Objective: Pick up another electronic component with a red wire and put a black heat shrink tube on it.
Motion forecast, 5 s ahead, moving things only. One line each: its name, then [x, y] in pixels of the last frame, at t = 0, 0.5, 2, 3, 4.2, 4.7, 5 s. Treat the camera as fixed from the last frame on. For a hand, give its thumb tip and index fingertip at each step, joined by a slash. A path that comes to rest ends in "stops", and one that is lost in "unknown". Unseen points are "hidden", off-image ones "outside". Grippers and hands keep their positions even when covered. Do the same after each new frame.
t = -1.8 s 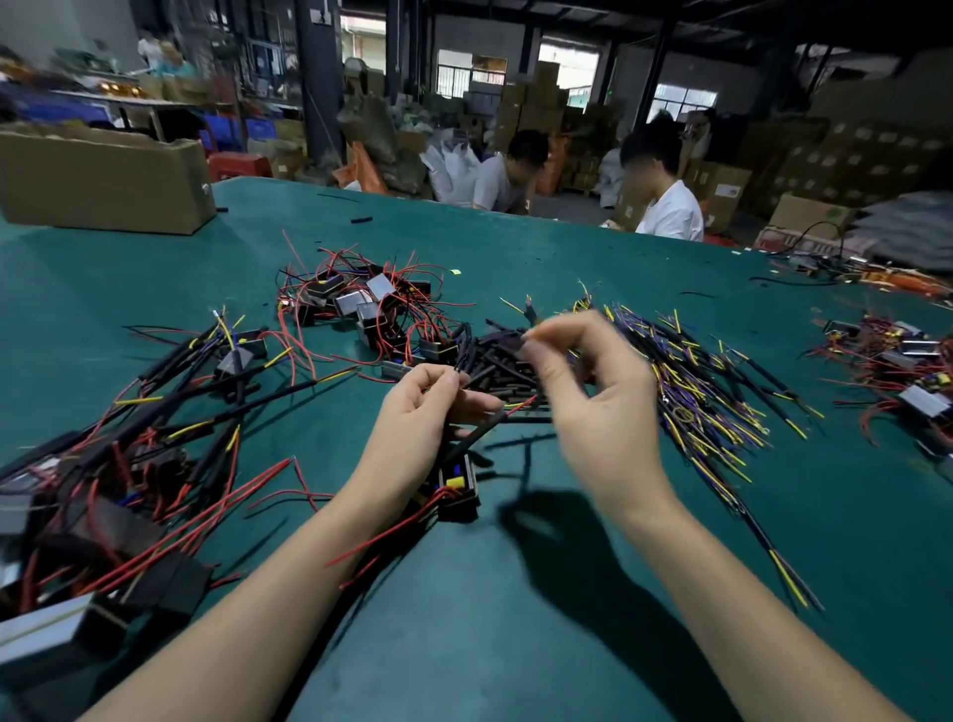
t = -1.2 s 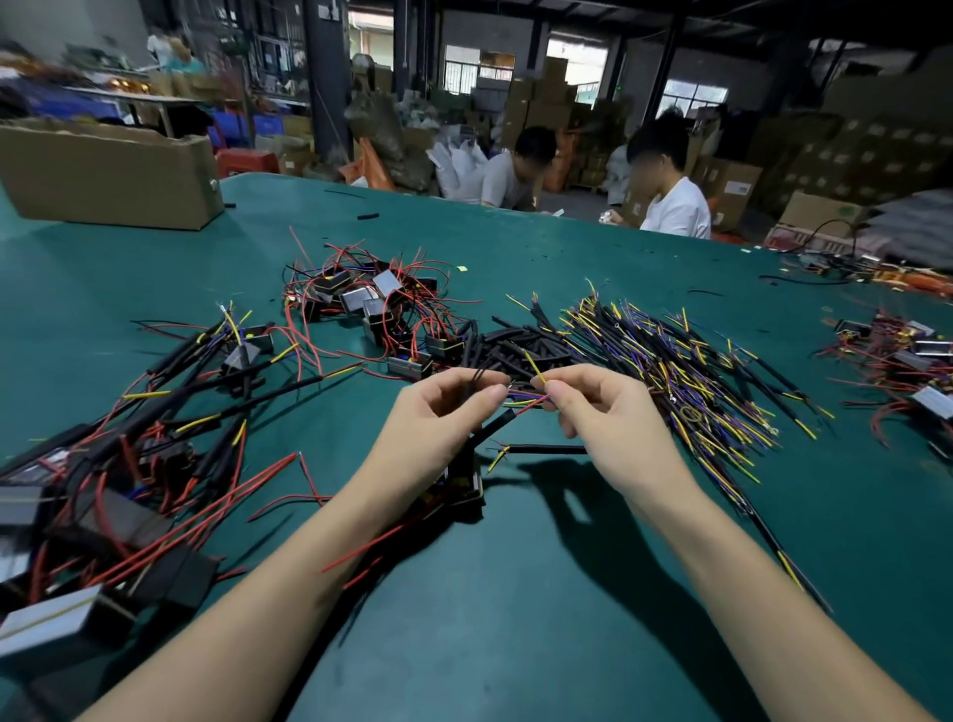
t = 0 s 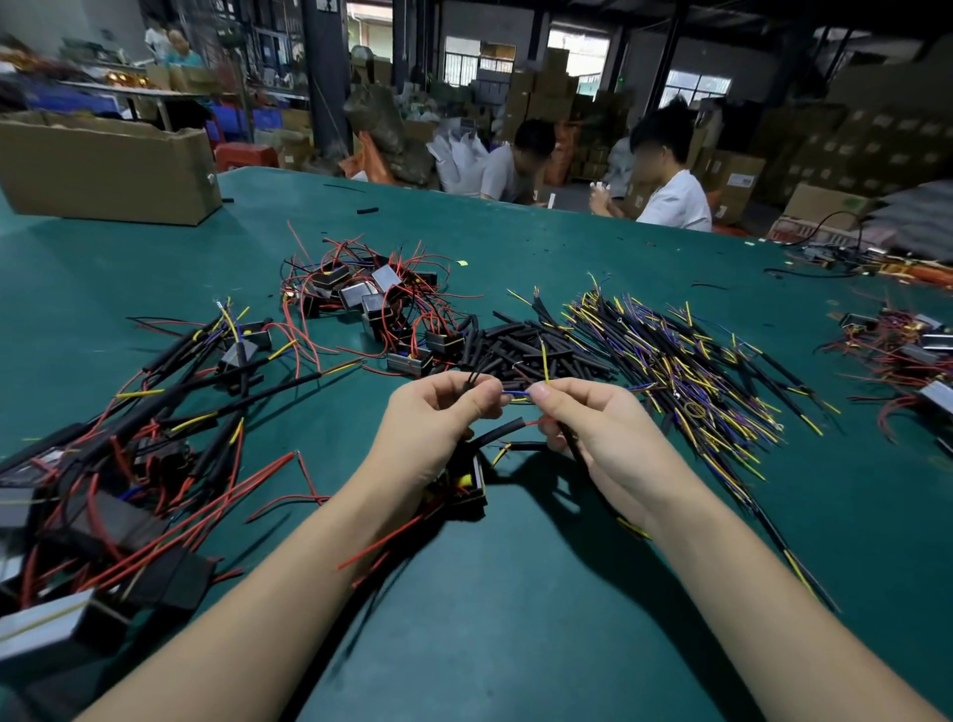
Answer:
black cable with yellow and blue wires: [572, 441] [576, 439] [579, 432] [588, 404] stops
left hand: [501, 380]/[503, 390] [510, 396]/[510, 396] [497, 364]/[509, 350] [502, 357]/[503, 358] [520, 385]/[514, 386] [499, 369]/[481, 374] [504, 371]/[489, 379]
right hand: [527, 390]/[524, 399] [539, 383]/[532, 395] [524, 367]/[522, 372] [517, 371]/[514, 362] [525, 374]/[512, 356] [515, 376]/[508, 369] [519, 376]/[511, 371]

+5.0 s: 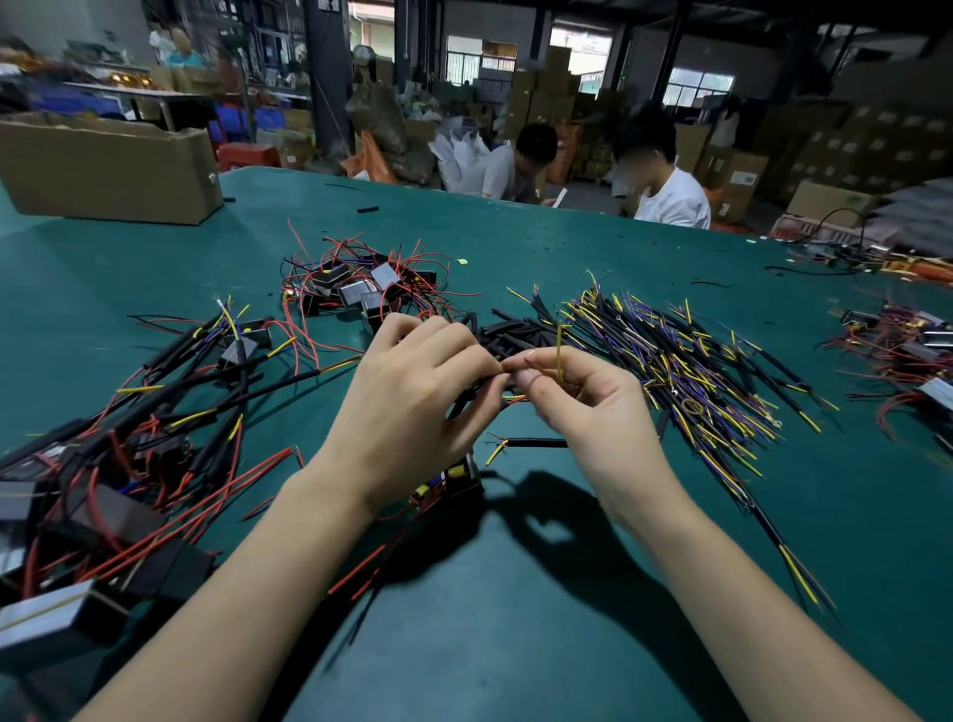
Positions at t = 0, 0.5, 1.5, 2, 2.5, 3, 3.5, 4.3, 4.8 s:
black electronic component with red wires: [454, 478] [456, 471] [435, 500] [435, 529] [429, 529] stops
black cable with yellow and blue wires: [578, 395] [578, 405] [561, 408] [586, 404] [580, 411] [577, 403] [582, 402] [568, 402] [572, 412]
black heat shrink tube: hidden [444, 429] [480, 458] [498, 472] [492, 460] [477, 467] [470, 456] [459, 439] [457, 452]
left hand: [499, 367]/[484, 374] [499, 373]/[506, 404] [512, 398]/[515, 411] [522, 416]/[519, 398] [516, 410]/[506, 417] [506, 403]/[498, 395] [549, 461]/[557, 442] [495, 391]/[497, 397] [511, 406]/[511, 408]
right hand: [514, 372]/[506, 367] [518, 380]/[508, 377] [535, 389]/[524, 389] [531, 393]/[531, 403] [524, 399]/[526, 410] [528, 399]/[523, 403] [540, 385]/[535, 391] [527, 390]/[524, 396] [520, 396]/[521, 406]

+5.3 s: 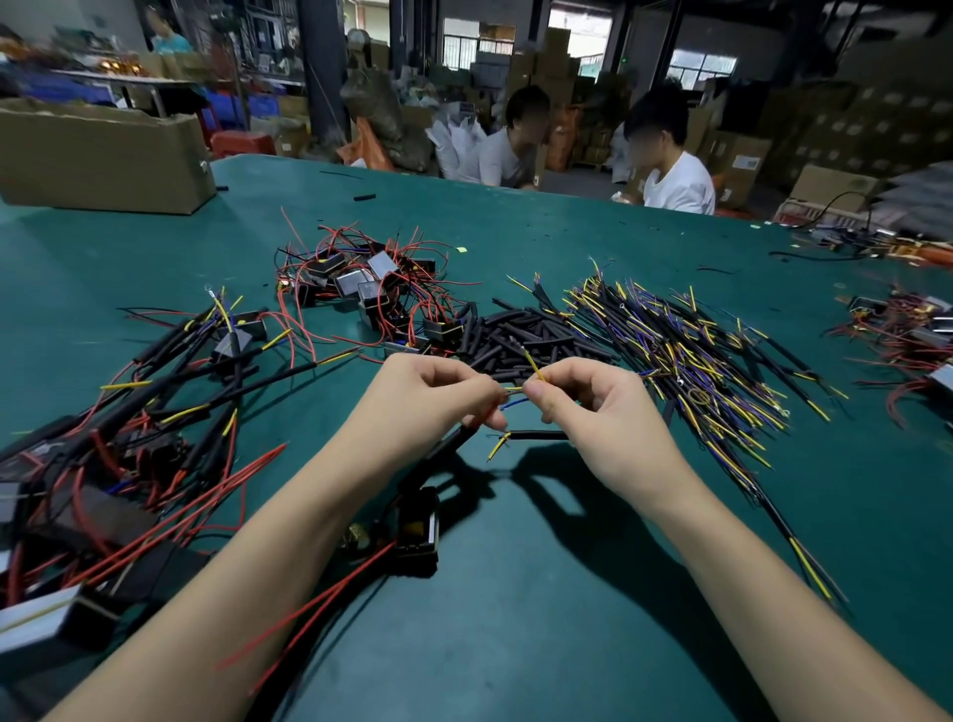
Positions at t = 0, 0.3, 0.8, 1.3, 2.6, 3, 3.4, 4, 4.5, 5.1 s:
black cable with yellow and blue wires: [578, 400] [579, 402] [574, 401] [572, 406] [571, 417] [571, 420] [562, 413] [563, 422] [559, 423] [580, 416]
black heat shrink tube: [451, 445] [452, 441] [452, 440] [449, 448] hidden hidden [446, 454] [439, 455] [457, 440] [478, 423]
left hand: [500, 384]/[507, 411] [495, 381]/[499, 402] [505, 406]/[505, 396] [498, 394]/[505, 418] [496, 393]/[497, 418] [499, 390]/[502, 412] [502, 398]/[496, 427] [504, 396]/[489, 431] [499, 395]/[495, 411] [510, 413]/[507, 406]
right hand: [522, 382]/[526, 393] [519, 389]/[520, 392] [516, 396]/[516, 398] [514, 403]/[510, 401] [520, 404]/[514, 405] [521, 402]/[512, 404] [521, 395]/[525, 404] [504, 405]/[509, 409] [510, 401]/[505, 403] [522, 401]/[527, 412]

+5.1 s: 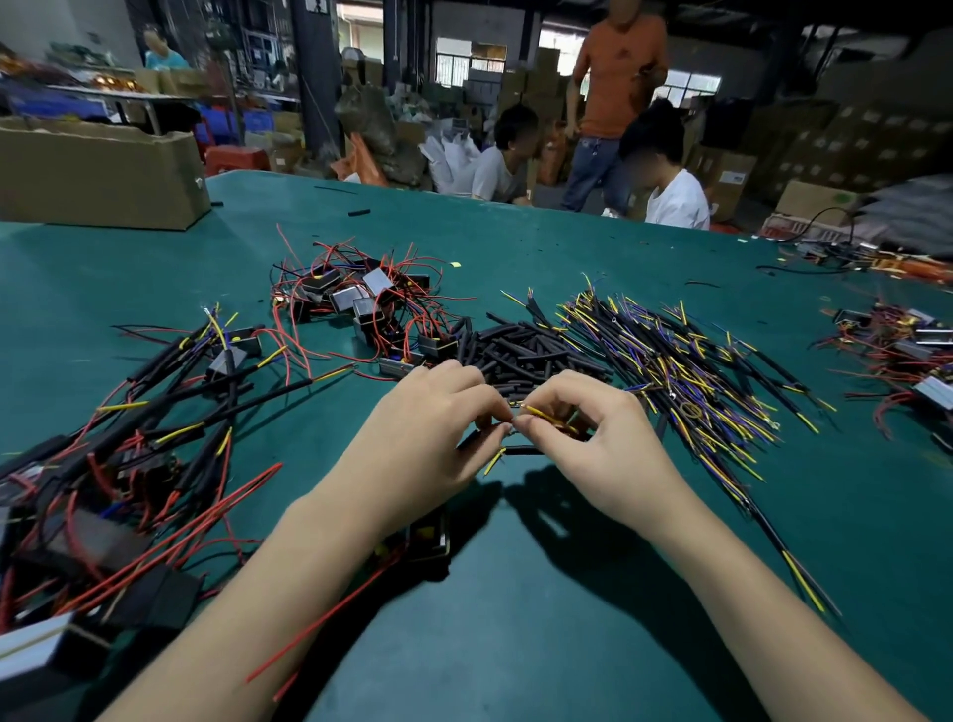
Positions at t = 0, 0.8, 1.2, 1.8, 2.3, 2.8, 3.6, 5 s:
left hand: [506, 429]/[503, 422] [513, 440]/[502, 432] [516, 429]/[503, 425] [516, 425]/[510, 423] [517, 406]/[521, 423] [513, 405]/[515, 420] [508, 405]/[511, 416] [511, 414]/[514, 425]
right hand: [517, 417]/[522, 428] [510, 429]/[518, 439] [518, 423]/[526, 435] [526, 426]/[528, 427] [528, 414]/[529, 419] [521, 411]/[520, 413] [523, 405]/[516, 408] [526, 414]/[525, 417]

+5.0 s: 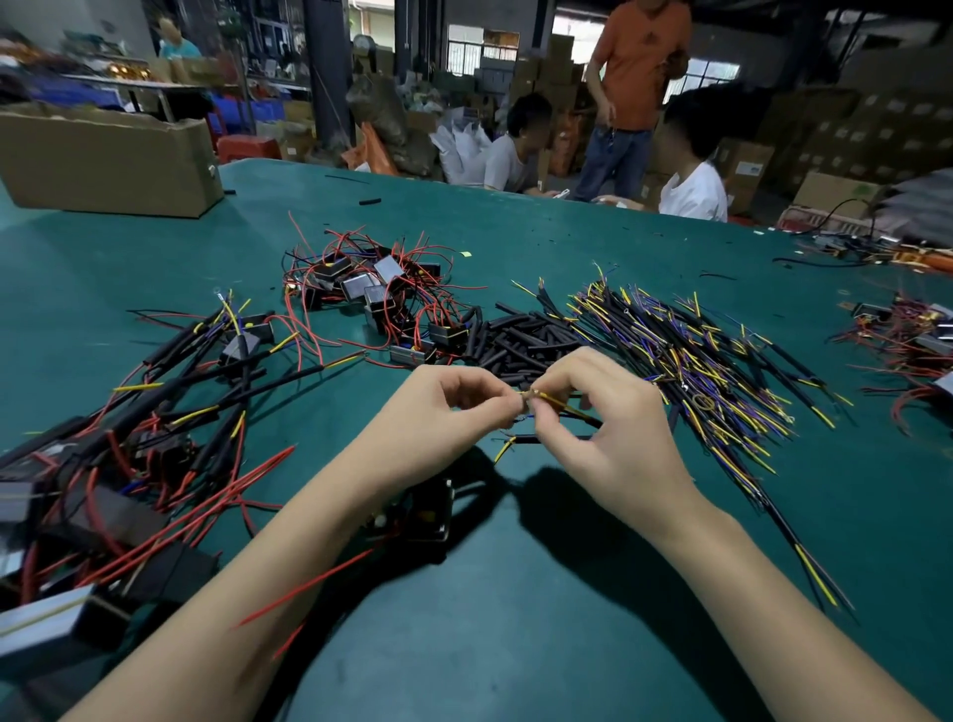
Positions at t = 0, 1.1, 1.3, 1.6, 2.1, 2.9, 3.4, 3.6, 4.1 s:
black electronic component with red wires: [421, 515] [445, 528] [437, 529] [425, 530] [406, 532] [418, 528] [406, 535] [403, 534] [407, 513]
black cable with yellow and blue wires: [582, 417] [605, 452] [593, 442] [579, 417] [561, 433] [587, 421] [568, 435] [573, 432] [583, 424]
left hand: [522, 402]/[524, 413] [527, 387]/[514, 404] [524, 388]/[507, 408] [522, 403]/[515, 420] [510, 413]/[514, 433] [519, 405]/[521, 418] [513, 417]/[509, 436] [516, 434]/[504, 436] [504, 430]/[494, 431]
right hand: [536, 402]/[535, 405] [533, 402]/[537, 420] [533, 399]/[537, 414] [532, 401]/[531, 411] [532, 393]/[532, 407] [527, 405]/[529, 409] [526, 421]/[529, 422] [520, 424]/[522, 425] [526, 416]/[530, 420]

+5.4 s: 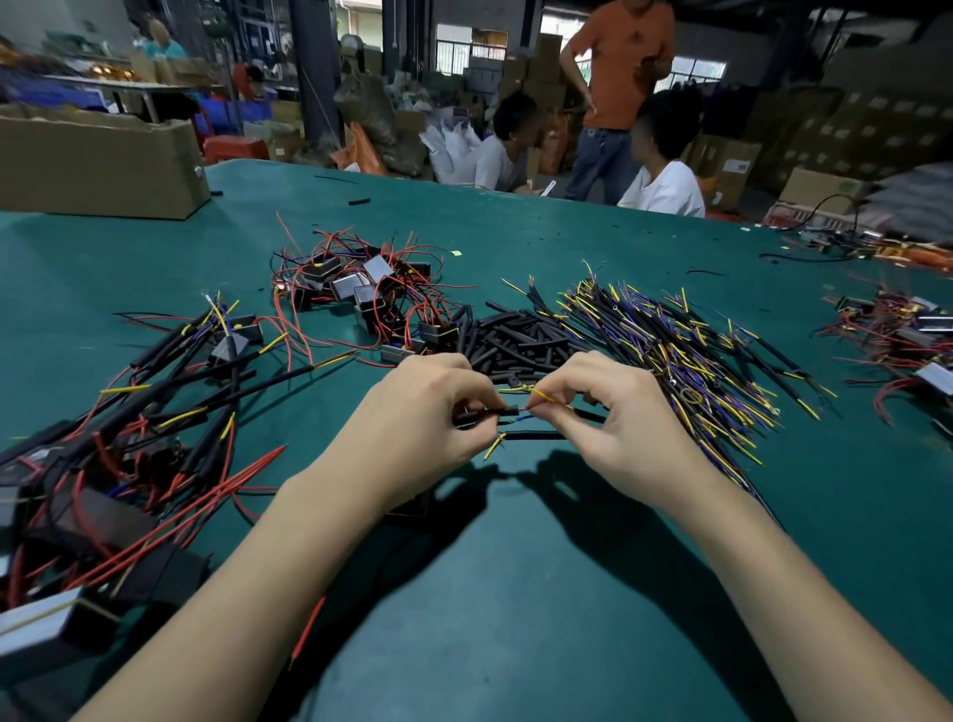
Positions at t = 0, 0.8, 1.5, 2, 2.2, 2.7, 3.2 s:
black electronic component with red wires: [410, 506] [406, 501] [403, 496] [386, 493] [382, 495] [384, 484] [391, 483]
black cable with yellow and blue wires: [587, 414] [583, 405] [590, 398] [573, 406] [565, 404] [583, 412] [576, 397]
black heat shrink tube: [476, 417] [470, 406] [515, 422] [496, 432] [483, 433] [495, 411] [505, 396]
left hand: [492, 416]/[505, 408] [510, 400]/[517, 394] [480, 419]/[483, 427] [501, 422]/[507, 421] [507, 416]/[504, 423] [483, 379]/[476, 414] [489, 384]/[495, 396]
right hand: [530, 405]/[532, 408] [540, 410]/[542, 412] [556, 409]/[558, 407] [533, 415]/[534, 411] [522, 422]/[528, 413] [530, 425]/[539, 415] [531, 405]/[516, 376]

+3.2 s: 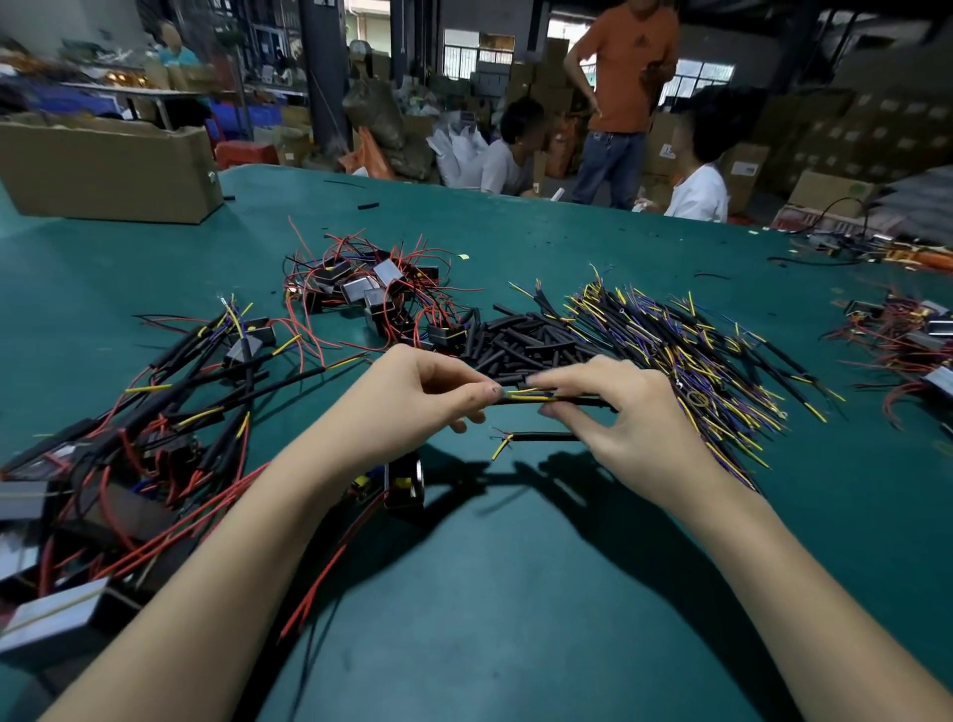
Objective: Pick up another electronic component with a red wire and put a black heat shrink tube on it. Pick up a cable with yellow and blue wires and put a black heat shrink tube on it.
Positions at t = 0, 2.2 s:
black electronic component with red wires: [401, 482] [154, 497]
black cable with yellow and blue wires: [584, 399] [253, 392]
left hand: [498, 385]/[504, 397] [499, 424]/[511, 435]
right hand: [539, 407]/[524, 378] [432, 274]/[443, 247]

